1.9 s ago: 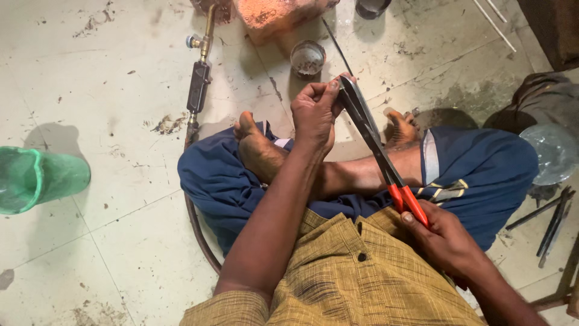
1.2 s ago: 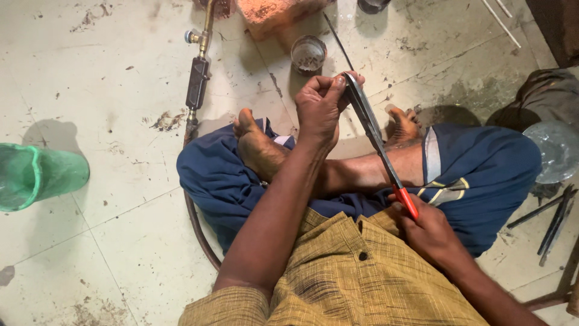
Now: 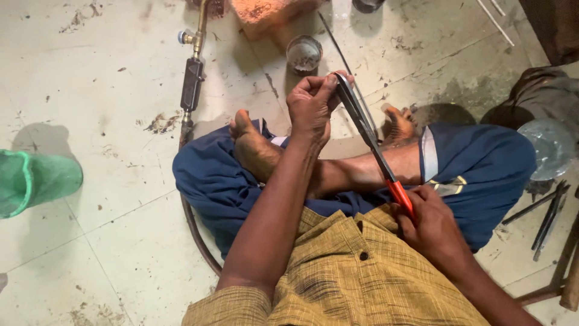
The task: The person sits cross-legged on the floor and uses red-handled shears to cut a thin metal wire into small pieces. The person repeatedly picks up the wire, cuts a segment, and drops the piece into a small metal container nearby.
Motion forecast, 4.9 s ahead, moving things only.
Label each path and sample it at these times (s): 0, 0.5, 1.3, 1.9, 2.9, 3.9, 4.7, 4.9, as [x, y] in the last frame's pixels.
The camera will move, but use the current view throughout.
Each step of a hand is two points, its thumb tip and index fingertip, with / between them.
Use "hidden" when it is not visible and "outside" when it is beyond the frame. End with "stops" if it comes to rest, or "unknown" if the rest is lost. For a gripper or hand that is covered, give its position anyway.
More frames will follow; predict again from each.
red-handled metal shears: [379, 156] [381, 156] [379, 156] [377, 156] [371, 159] [375, 157] [396, 163] [419, 165]
small thin metal piece: [336, 78] [337, 76] [332, 78] [333, 78] [323, 84] [332, 78] hidden hidden
left hand: [331, 78]/[330, 81] [330, 76]/[329, 79] [325, 75]/[328, 79] [328, 76]/[329, 79] [319, 83]/[319, 87] [328, 77]/[329, 81] [320, 86]/[315, 88] [325, 92]/[322, 95]
right hand: [398, 211]/[398, 197] [407, 220]/[401, 184] [399, 218]/[400, 205] [395, 207]/[388, 195] [399, 216]/[407, 201] [395, 209]/[388, 194] [396, 198]/[396, 206] [415, 203]/[413, 204]

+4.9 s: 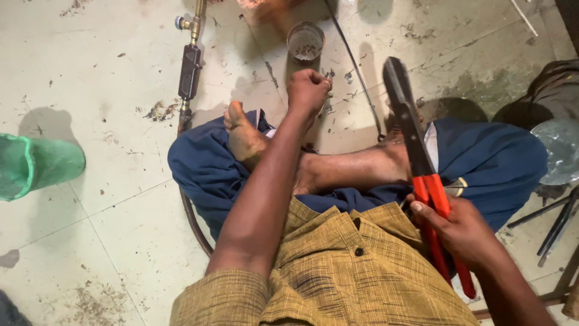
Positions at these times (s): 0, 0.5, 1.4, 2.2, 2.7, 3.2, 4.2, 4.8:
red-handled metal shears: [421, 165] [426, 171] [398, 158] [390, 152] [388, 162] [405, 193] [381, 151] [383, 149]
small thin metal piece: hidden hidden hidden [326, 77] [329, 73] [331, 63] [325, 60] [333, 57]
left hand: [328, 84]/[324, 87] [331, 81]/[335, 81] [329, 95]/[328, 84] [323, 71]/[320, 68] [325, 58]/[326, 62] [324, 61]/[326, 56] [311, 60]/[308, 67] [323, 54]/[318, 62]
right hand: [414, 204]/[411, 204] [418, 212]/[417, 208] [409, 200]/[422, 170] [406, 177]/[394, 172] [406, 200]/[397, 182] [428, 254]/[442, 247] [399, 215]/[396, 196] [389, 206]/[387, 193]

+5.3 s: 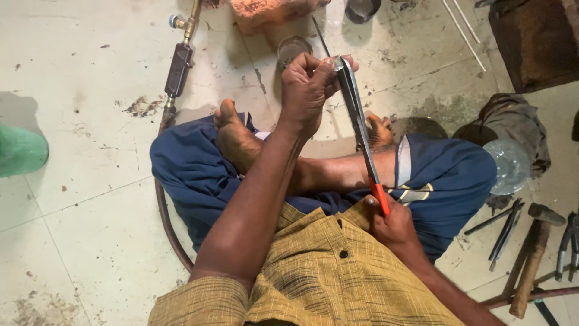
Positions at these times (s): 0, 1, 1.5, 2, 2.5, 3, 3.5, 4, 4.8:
small thin metal piece: [338, 63] [341, 62] [336, 64] [343, 69] [342, 72] [345, 73] [344, 74] [347, 76] [347, 78]
left hand: [328, 59]/[324, 67] [329, 56]/[326, 65] [327, 59]/[323, 66] [332, 66]/[329, 71] [333, 65]/[328, 72] [335, 68]/[333, 74] [334, 71]/[333, 77] [340, 71]/[336, 79] [339, 76]/[336, 82]
right hand: [377, 207]/[371, 190] [372, 196]/[368, 196] [380, 210]/[388, 205] [382, 211]/[380, 201] [368, 205]/[371, 195] [380, 209]/[378, 200] [376, 209]/[371, 203] stops

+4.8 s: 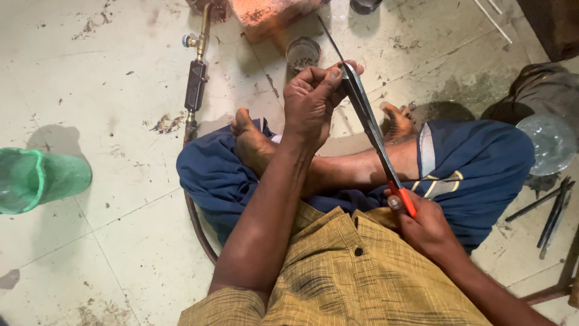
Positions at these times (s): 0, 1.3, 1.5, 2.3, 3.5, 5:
red-handled metal shears: [384, 158] [377, 160] [376, 160] [392, 161] [395, 160] [392, 167]
small thin metal piece: [344, 72] [341, 76] [338, 76] [321, 77] [341, 70] [344, 78]
left hand: [335, 72]/[333, 78] [334, 75]/[335, 82] [332, 75]/[332, 81] [315, 75]/[316, 82] [329, 72]/[331, 76] [335, 75]/[334, 85]
right hand: [392, 200]/[392, 195] [375, 200]/[383, 195] [376, 197]/[382, 192] [437, 229]/[439, 221] [426, 236]/[414, 213] [418, 237]/[412, 222]

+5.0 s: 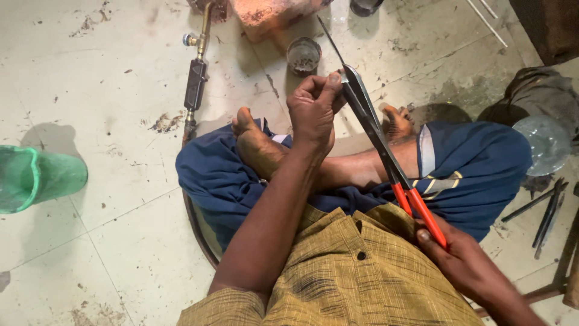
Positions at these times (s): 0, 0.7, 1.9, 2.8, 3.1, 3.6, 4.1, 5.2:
red-handled metal shears: [392, 165] [381, 166] [395, 165] [387, 169] [386, 166] [417, 181] [418, 190] [429, 153]
small thin metal piece: [343, 77] [335, 81] [343, 81] [342, 88] [341, 86] hidden hidden [332, 84]
left hand: [334, 74]/[333, 84] [330, 80]/[333, 86] [336, 80]/[339, 89] [338, 88]/[340, 95] [335, 88]/[336, 95] [325, 85]/[327, 89] [326, 91]/[334, 86] [327, 82]/[325, 82]
right hand: [418, 234]/[412, 219] [403, 230]/[398, 209] [416, 226]/[417, 209] [410, 227]/[399, 204] [400, 215]/[400, 213] [429, 224]/[439, 250] [445, 256]/[450, 254] [440, 227]/[437, 203]

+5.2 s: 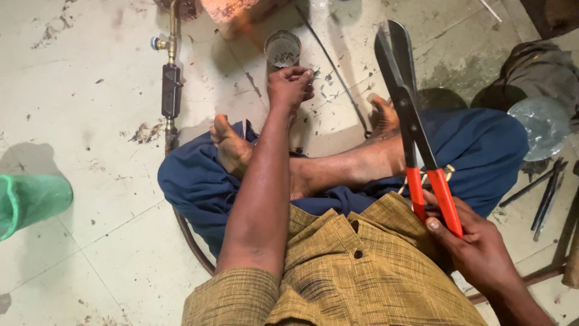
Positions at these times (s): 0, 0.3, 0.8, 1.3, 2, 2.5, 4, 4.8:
red-handled metal shears: [418, 145] [378, 150] [378, 147] [376, 150] [390, 150] [389, 158] [374, 138] [362, 146]
small thin metal piece: [316, 74] [312, 75] [312, 75] hidden hidden hidden [300, 52] [301, 57]
left hand: [310, 72]/[309, 72] [305, 70]/[304, 71] [306, 73]/[306, 72] [311, 76]/[311, 69] [323, 80]/[332, 66] [330, 86]/[331, 89] [292, 61]/[296, 58] [294, 57]/[288, 66]
right hand: [431, 221]/[428, 196] [401, 215]/[396, 197] [401, 209]/[393, 198] [398, 210]/[390, 197] [407, 209]/[398, 198] [406, 215]/[396, 203] [392, 204]/[391, 193] [381, 214]/[378, 188]

